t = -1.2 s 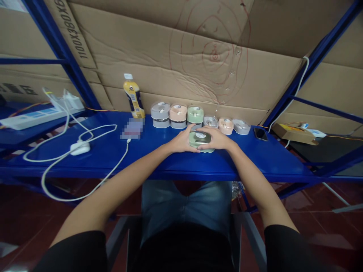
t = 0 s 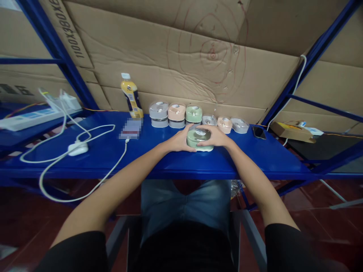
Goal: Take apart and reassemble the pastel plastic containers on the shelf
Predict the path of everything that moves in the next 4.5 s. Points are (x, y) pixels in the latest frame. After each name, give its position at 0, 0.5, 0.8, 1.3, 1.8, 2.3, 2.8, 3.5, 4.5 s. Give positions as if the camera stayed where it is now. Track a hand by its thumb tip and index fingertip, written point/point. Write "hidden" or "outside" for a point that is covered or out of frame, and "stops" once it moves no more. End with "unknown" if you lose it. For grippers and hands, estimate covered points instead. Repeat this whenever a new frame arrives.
green plastic container: (199, 139) (196, 139) (201, 127) (242, 115) (242, 118) stops
gray plastic container: (209, 121) (209, 121) (209, 121) (209, 121) (209, 121) (207, 124) (204, 144) (199, 139) (200, 137)
clear plastic lid: (201, 133) (197, 136) (201, 124) (243, 113) (242, 115) (242, 116) (242, 116) (242, 116) hidden
clear plastic lid: hidden hidden hidden hidden hidden hidden (202, 139) (214, 128) (201, 134)
left hand: (197, 152)/(197, 124) (195, 151)/(195, 126) (193, 136)/(187, 115) (195, 136)/(190, 120) (194, 138)/(191, 123) (194, 138)/(191, 126) (196, 150)/(196, 125) (196, 148)/(198, 139) (197, 151)/(197, 127)
right hand: (197, 146)/(193, 128) (199, 151)/(193, 130) (205, 137)/(204, 118) (237, 120)/(252, 112) (223, 119)/(229, 110) (203, 132)/(208, 125) (198, 143)/(198, 125) (211, 135)/(210, 124) (201, 147)/(195, 128)

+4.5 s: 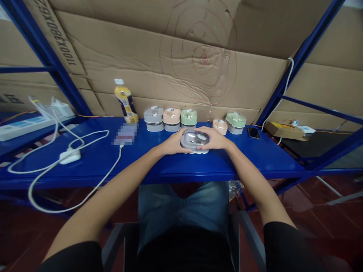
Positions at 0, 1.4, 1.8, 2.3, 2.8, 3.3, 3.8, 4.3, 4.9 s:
gray plastic container: (195, 140) (196, 141) (198, 140) (204, 128) (204, 127) (203, 125) stops
green plastic container: (189, 117) (189, 117) (189, 117) (189, 117) (189, 117) (188, 118) (192, 133) (192, 140) (191, 135)
clear plastic lid: (197, 137) (197, 138) (199, 137) (205, 125) hidden hidden hidden hidden hidden
clear plastic lid: hidden hidden hidden hidden hidden hidden (192, 130) (192, 137) (209, 124)
left hand: (193, 154)/(192, 129) (197, 153)/(193, 128) (191, 148)/(189, 130) (190, 144)/(188, 134) (190, 144)/(189, 135) (190, 139)/(188, 133) (188, 130)/(190, 130) (192, 151)/(189, 129) (189, 139)/(189, 138)
right hand: (197, 149)/(191, 131) (198, 150)/(191, 132) (204, 152)/(198, 132) (210, 132)/(211, 128) (194, 130)/(195, 116) (194, 125)/(190, 112) (197, 136)/(194, 121) (190, 149)/(188, 131) (206, 128)/(205, 124)

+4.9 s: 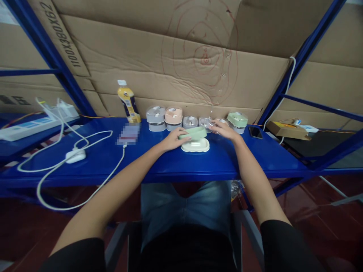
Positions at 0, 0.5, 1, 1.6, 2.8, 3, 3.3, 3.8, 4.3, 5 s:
green plastic container: (193, 134) (194, 140) (197, 140) (196, 142) (193, 140) (193, 136) (217, 111) (222, 118) stops
clear plastic lid: (210, 124) (208, 127) (198, 136) (196, 138) (193, 137) (193, 133) (218, 109) hidden hidden hidden
left hand: (191, 139)/(191, 138) (194, 147)/(192, 127) (196, 153)/(192, 123) (195, 154)/(196, 130) (191, 152)/(192, 131) (191, 146)/(189, 125) (188, 136)/(184, 120) (186, 134)/(186, 121) (185, 125)/(185, 114) (183, 121)/(188, 110)
right hand: (208, 128)/(207, 124) (203, 139)/(201, 125) (195, 148)/(192, 131) (195, 149)/(189, 133) (197, 153)/(189, 132) (197, 148)/(192, 128) (213, 122)/(222, 107) (215, 122)/(231, 115) (219, 120)/(227, 117) (225, 118)/(230, 114)

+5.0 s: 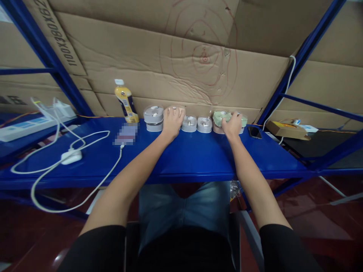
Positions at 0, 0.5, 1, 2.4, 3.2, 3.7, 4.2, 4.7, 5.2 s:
pink plastic container: (175, 113) (195, 140) (190, 140) (192, 140) (190, 137) (203, 112) (205, 117) stops
gray plastic container: (170, 125) (170, 125) (170, 125) (170, 125) (170, 125) (170, 125) (170, 125) (167, 131) (182, 140)
left hand: (182, 121)/(187, 110) (187, 144)/(198, 137) (190, 153)/(189, 128) (193, 150)/(190, 127) (188, 146)/(185, 124) (169, 123)/(163, 109) (166, 125)/(160, 110) (167, 121)/(161, 109) (185, 143)/(187, 127)
right hand: (225, 118)/(229, 114) (193, 144)/(191, 130) (190, 151)/(188, 132) (193, 147)/(189, 131) (194, 148)/(190, 128) (200, 115)/(210, 108) (187, 121)/(192, 110) (167, 140)/(171, 127) (186, 150)/(181, 132)

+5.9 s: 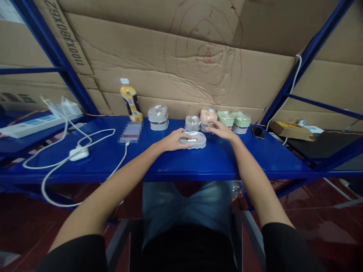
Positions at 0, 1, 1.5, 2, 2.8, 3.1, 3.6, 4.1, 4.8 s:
gray plastic container: (193, 140) (195, 137) (196, 140) (196, 142) (176, 128) (178, 122) (175, 122) stops
gray plastic container: (158, 113) (158, 113) (158, 113) (158, 113) (158, 113) (158, 113) (158, 112) (196, 136) (197, 140)
clear plastic lid: (209, 125) (198, 133) (198, 136) (197, 138) (175, 125) hidden hidden hidden hidden
clear plastic lid: hidden hidden hidden hidden hidden hidden hidden (196, 134) (213, 117)
left hand: (192, 146)/(194, 139) (195, 147)/(190, 125) (196, 152)/(195, 126) (195, 153)/(198, 128) (178, 135)/(170, 125) (177, 123)/(174, 117) (169, 113)/(157, 107) (194, 145)/(196, 127) (195, 147)/(197, 140)
right hand: (204, 129)/(204, 123) (200, 143)/(194, 127) (196, 146)/(189, 131) (196, 149)/(189, 134) (193, 136)/(194, 132) (192, 137)/(193, 134) (193, 136)/(194, 134) (194, 146)/(193, 120) (207, 123)/(209, 118)

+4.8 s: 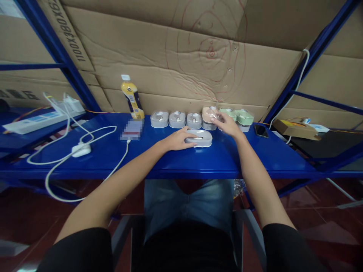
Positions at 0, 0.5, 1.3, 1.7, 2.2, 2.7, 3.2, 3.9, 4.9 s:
gray plastic container: (198, 138) (187, 128) (197, 137) (197, 136) (191, 108) (195, 113) stops
gray plastic container: (159, 119) (159, 119) (159, 119) (159, 119) (159, 119) (159, 119) (160, 119) (200, 137) (188, 131)
clear plastic lid: (214, 115) (211, 127) (197, 134) (198, 132) (191, 106) (195, 110) stops
clear plastic lid: hidden hidden hidden hidden hidden (159, 116) (159, 115) (199, 134) (213, 127)
left hand: (196, 145)/(198, 138) (184, 131)/(184, 128) (198, 148)/(199, 127) (195, 146)/(197, 125) (196, 113)/(183, 105) (191, 106)/(184, 106) (169, 121)/(162, 116) (198, 149)/(199, 129) (186, 136)/(183, 132)
right hand: (209, 120)/(211, 115) (207, 134)/(210, 127) (194, 146)/(190, 129) (195, 139)/(194, 124) (222, 106)/(219, 115) (219, 108)/(216, 117) (217, 110)/(216, 119) (196, 150)/(191, 129) (209, 134)/(211, 128)

